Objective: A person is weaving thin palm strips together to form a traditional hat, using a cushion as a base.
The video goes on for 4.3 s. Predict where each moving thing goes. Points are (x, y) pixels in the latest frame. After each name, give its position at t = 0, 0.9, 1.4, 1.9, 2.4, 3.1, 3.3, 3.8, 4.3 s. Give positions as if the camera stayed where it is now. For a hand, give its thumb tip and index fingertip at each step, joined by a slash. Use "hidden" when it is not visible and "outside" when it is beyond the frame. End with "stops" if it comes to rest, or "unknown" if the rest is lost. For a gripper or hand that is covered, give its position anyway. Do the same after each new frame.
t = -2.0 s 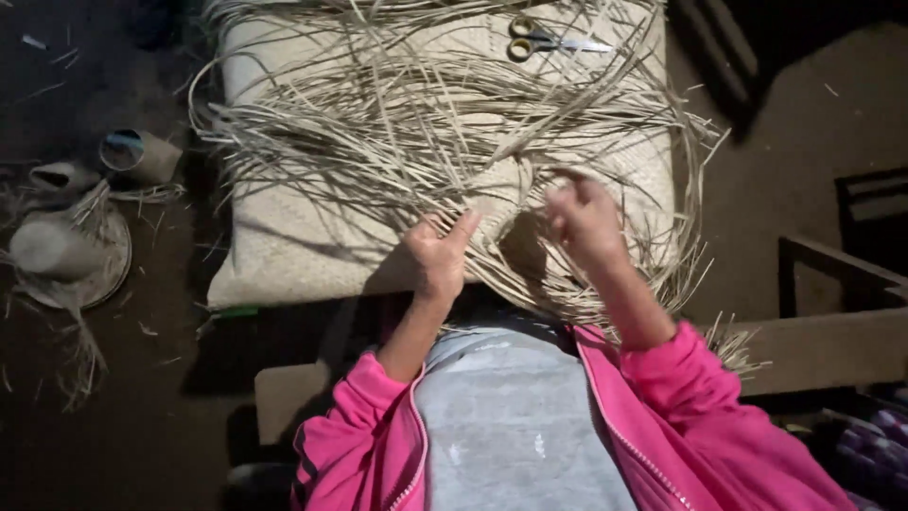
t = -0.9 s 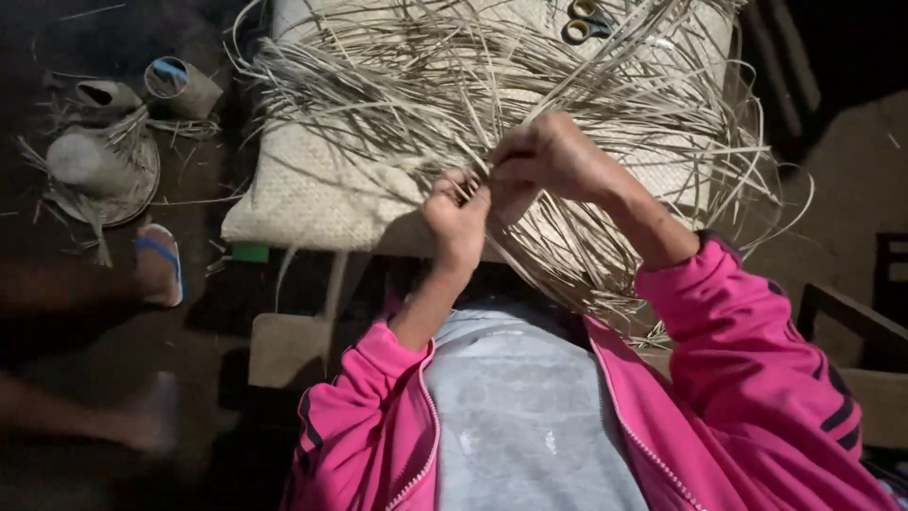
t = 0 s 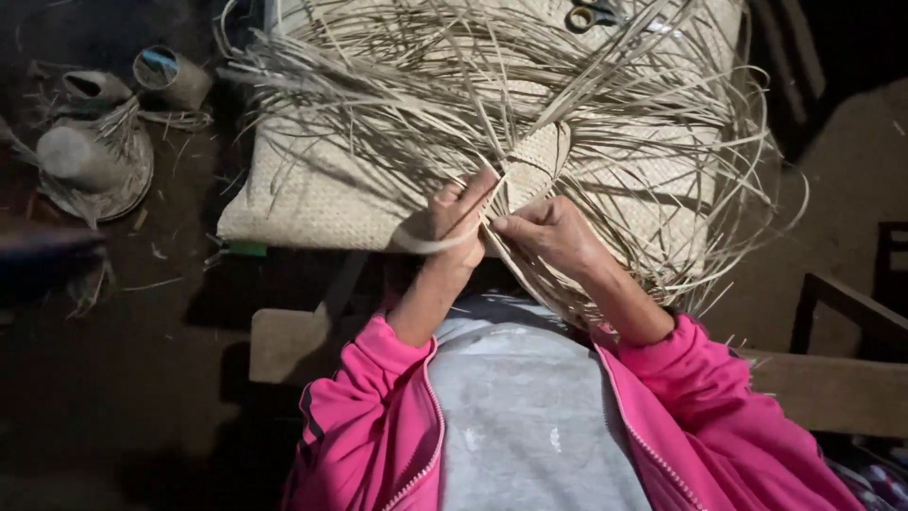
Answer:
left hand: (487, 168)/(487, 187) (470, 205)/(467, 208) (482, 216)/(481, 221) (487, 210)/(485, 220) (486, 214)/(483, 223) (477, 220)/(485, 223) (466, 219)/(471, 216) (468, 208)/(479, 211) (483, 204)/(482, 200)
right hand: (493, 229)/(516, 252) (492, 229)/(520, 256) (495, 230)/(525, 248) (521, 256)/(513, 234) (545, 206)/(568, 140) (484, 207)/(480, 205) (484, 200)/(480, 199) (481, 212)/(482, 210) (490, 199)/(488, 202)

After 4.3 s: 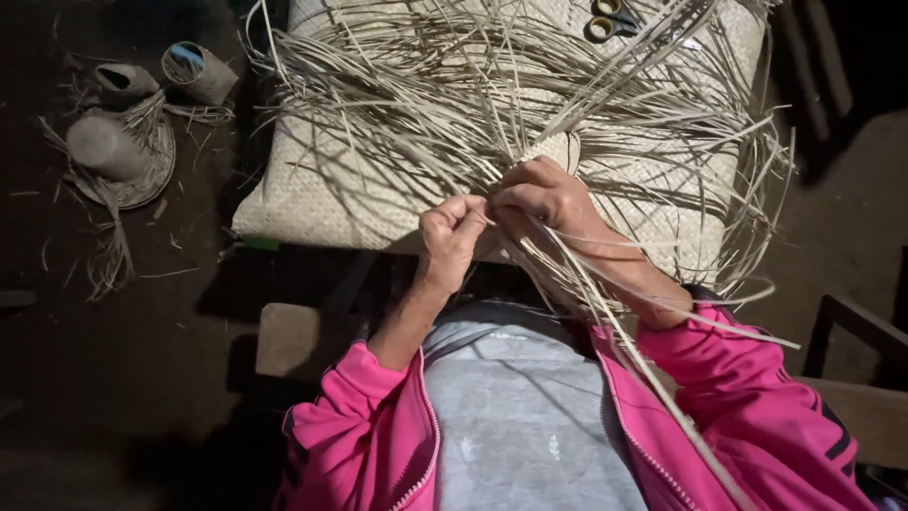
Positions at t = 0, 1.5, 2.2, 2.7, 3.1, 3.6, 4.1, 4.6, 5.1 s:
left hand: (492, 208)/(492, 204) (492, 202)/(492, 205) (483, 208)/(487, 173) (496, 197)/(497, 201) (493, 206)/(494, 205) (490, 214)/(497, 211) (497, 199)/(499, 203) (488, 210)/(491, 208) (503, 203)/(501, 202)
right hand: (499, 204)/(497, 206) (504, 224)/(501, 216) (501, 193)/(493, 182) (507, 228)/(510, 218) (511, 210)/(507, 204) (502, 204)/(499, 192) (507, 214)/(510, 210) (511, 207)/(511, 201) (517, 227)/(518, 221)

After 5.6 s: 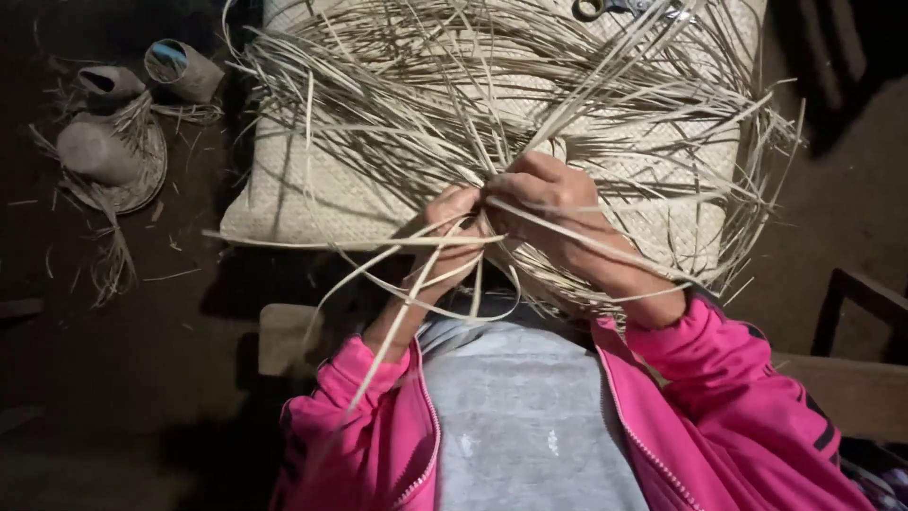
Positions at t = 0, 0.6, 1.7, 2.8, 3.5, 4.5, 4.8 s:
partly woven palm hat with loose strips: (531, 173) (532, 173) (531, 178) (520, 177) (509, 188) (508, 177) (513, 171)
left hand: (495, 209)/(490, 208) (502, 207)/(503, 195) (492, 199)/(495, 199) (484, 183)/(462, 209) (328, 134)/(334, 148) (478, 181)/(468, 183) (471, 189)/(458, 195)
right hand: (493, 213)/(494, 192) (511, 217)/(510, 214) (508, 221)/(511, 216) (632, 229)/(667, 265) (517, 260)/(539, 264) (496, 245)/(509, 248) (490, 206)/(485, 194)

